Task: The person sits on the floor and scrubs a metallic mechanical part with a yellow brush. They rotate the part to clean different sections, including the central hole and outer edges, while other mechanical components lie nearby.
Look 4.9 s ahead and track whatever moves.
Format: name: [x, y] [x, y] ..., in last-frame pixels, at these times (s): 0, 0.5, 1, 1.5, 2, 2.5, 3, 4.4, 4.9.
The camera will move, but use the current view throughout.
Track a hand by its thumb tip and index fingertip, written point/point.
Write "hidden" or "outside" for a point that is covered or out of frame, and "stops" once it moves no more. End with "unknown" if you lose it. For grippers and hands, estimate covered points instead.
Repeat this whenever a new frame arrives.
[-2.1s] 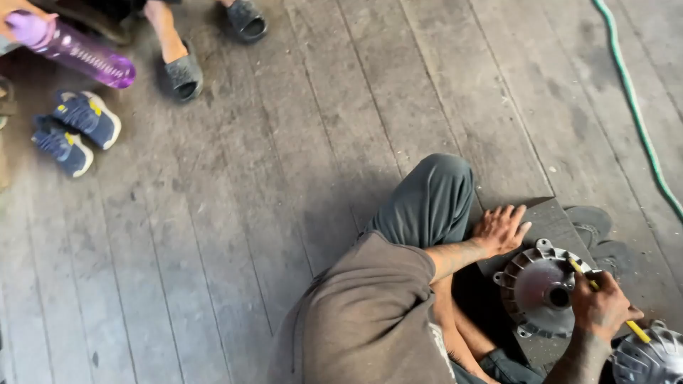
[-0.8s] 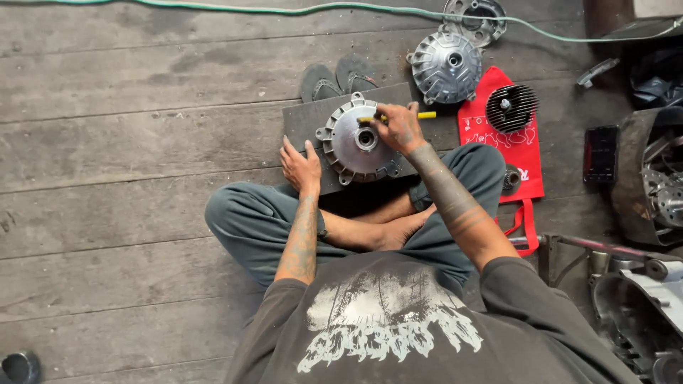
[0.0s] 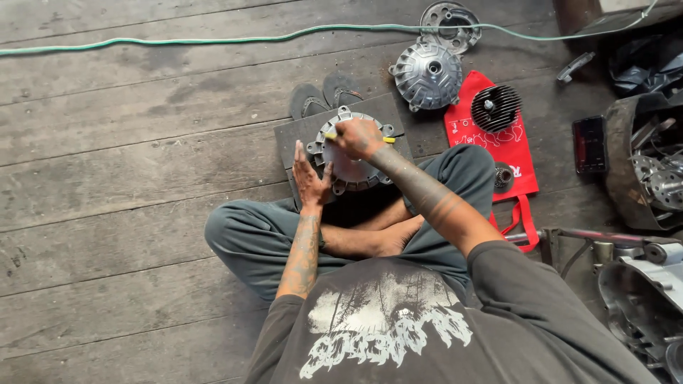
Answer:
yellow brush: [359, 138] [401, 155] [365, 130] [397, 134] [394, 137] [363, 161] [405, 145] [389, 125] [368, 156]
left hand: [334, 163]/[301, 143] [338, 163]/[303, 142] [348, 174]/[306, 143] [348, 175]/[317, 145] [357, 177]/[341, 150] [334, 179]/[315, 161] [340, 179]/[321, 161] [327, 172]/[299, 158] [316, 174]/[295, 159]
right hand: [334, 138]/[340, 138] [380, 151]/[386, 151] [343, 127]/[349, 125] [378, 130]/[385, 130] [372, 132]/[380, 131] [342, 165]/[342, 163] [387, 144]/[393, 144] [365, 125]/[371, 124] [346, 165]/[348, 163]

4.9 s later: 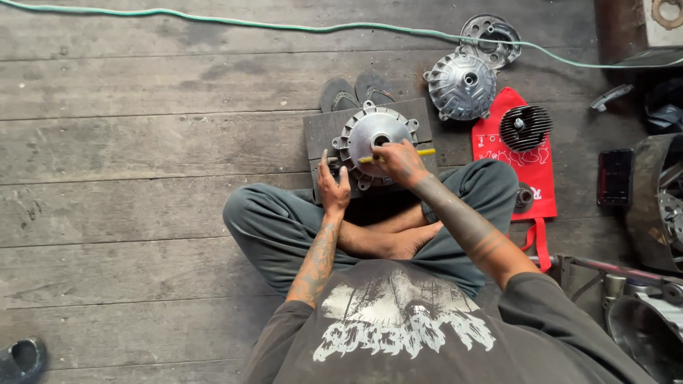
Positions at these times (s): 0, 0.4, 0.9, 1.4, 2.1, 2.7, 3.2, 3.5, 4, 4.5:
yellow brush: [397, 156] [432, 138] [387, 148] [431, 158] [386, 166] [418, 144] [392, 134] [389, 162] [389, 126] [422, 181]
left hand: [343, 167]/[325, 149] [380, 186]/[359, 155] [376, 185]/[347, 159] [374, 186]/[355, 158] [368, 192]/[354, 171] [364, 196]/[350, 180] [352, 186]/[334, 167] [341, 184]/[327, 169] [342, 184]/[338, 173] [346, 186]/[345, 176]
right hand: [373, 162]/[376, 161] [407, 136]/[414, 134] [358, 154]/[365, 151] [410, 156]/[413, 153] [361, 170]/[364, 166] [397, 156]/[396, 153] [366, 141]/[369, 138] [365, 172]/[366, 169] [364, 132]/[368, 132] [398, 175]/[404, 176]

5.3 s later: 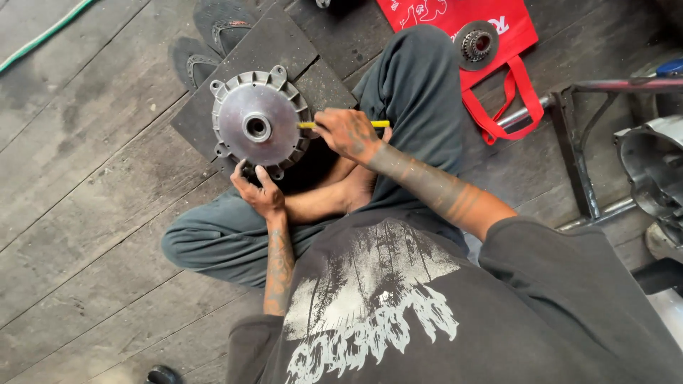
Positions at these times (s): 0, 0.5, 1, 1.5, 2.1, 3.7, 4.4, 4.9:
yellow brush: [343, 125] [320, 101] [471, 141] [583, 149] [652, 94] [322, 53] [278, 88] [280, 85]
round finned metal hub: [259, 124] [261, 138] [261, 140] [261, 140] [261, 140] [274, 113] [272, 115] [272, 119]
left hand: [256, 168]/[244, 161] [281, 189]/[271, 178] [305, 208]/[301, 188] [316, 210]/[305, 205] [366, 190]/[357, 171] [215, 101]/[216, 94] [209, 104]/[206, 90] [210, 107]/[207, 94]
right hand: [314, 129]/[326, 128] [312, 104]/[311, 100] [466, 143]/[455, 124] [585, 154]/[572, 134] [635, 112]/[647, 69] [320, 56]/[340, 43] [262, 100]/[267, 92] [268, 97]/[270, 90]

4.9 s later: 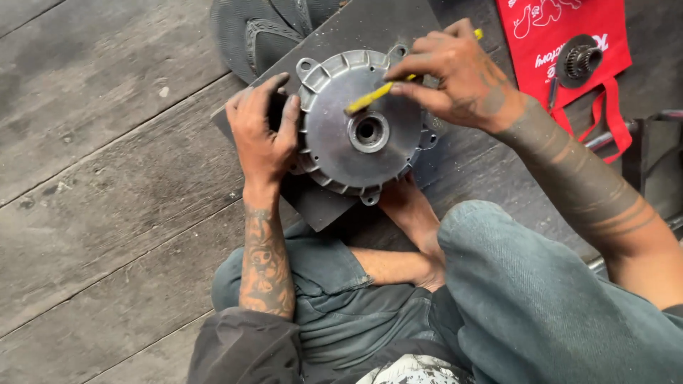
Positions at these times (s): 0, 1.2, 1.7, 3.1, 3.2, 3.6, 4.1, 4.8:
yellow brush: [411, 75] [400, 48] [389, 47] [398, 59] [398, 64] [385, 89] [390, 80] [398, 55]
left hand: [297, 98]/[289, 77] [290, 92]/[281, 73] [287, 106]/[280, 86] stops
right hand: [390, 91]/[386, 81] [370, 70]/[370, 57] [356, 69]/[364, 55] [375, 80]/[375, 70] [378, 86]/[374, 72] [366, 112]/[362, 103] [366, 105]/[368, 97] [369, 78]/[384, 68]

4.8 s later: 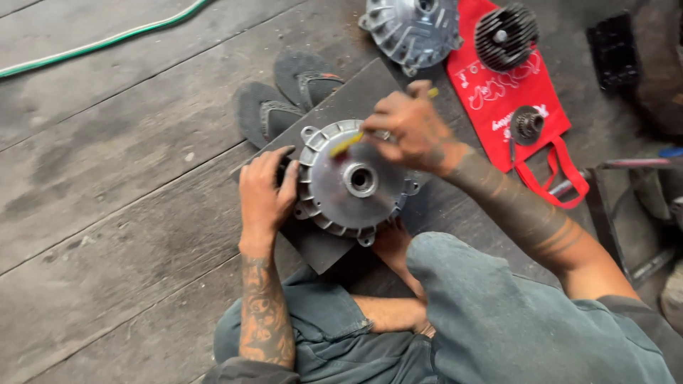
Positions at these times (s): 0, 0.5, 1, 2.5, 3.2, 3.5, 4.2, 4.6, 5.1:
yellow brush: [383, 124] [370, 153] [383, 126] [372, 133] [358, 157] [359, 158] [358, 170] [356, 169] [391, 116]
left hand: [297, 161]/[295, 148] [296, 161]/[294, 148] [297, 161]/[295, 148] [304, 170]/[304, 163] [303, 169]/[308, 161] [303, 168]/[308, 160] [302, 170]/[307, 158] stops
right hand: [362, 141]/[373, 133] [354, 171]/[360, 164] [363, 141]/[371, 135] [353, 152]/[361, 143] [350, 176]/[353, 168] [351, 178]/[352, 169] [348, 188]/[356, 181] [344, 188]/[350, 181] [373, 126]/[383, 126]

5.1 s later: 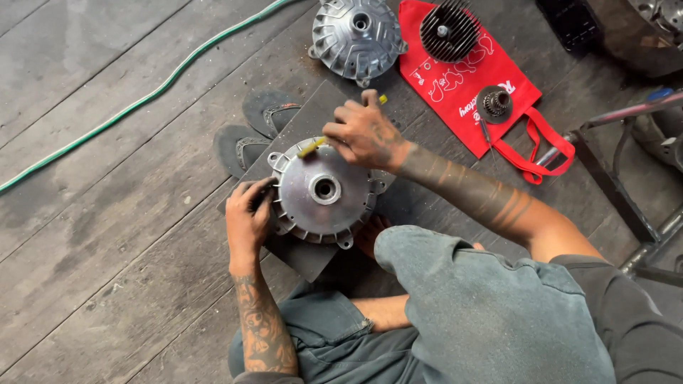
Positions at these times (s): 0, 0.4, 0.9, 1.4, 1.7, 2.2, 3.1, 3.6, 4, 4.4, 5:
yellow brush: [340, 128] [335, 145] [334, 153] [341, 141] [342, 143] [344, 133] [339, 138] [339, 142] [336, 153] [327, 144] [321, 147]
right hand: [327, 140]/[337, 137] [322, 159]/[330, 153] [323, 172]/[329, 161] [327, 156]/[335, 149] [327, 158]/[335, 152] [329, 144]/[340, 140] [324, 149]/[327, 147] [326, 161]/[325, 156] [326, 171]/[322, 167] [325, 158]/[314, 159] [310, 163]/[305, 162]

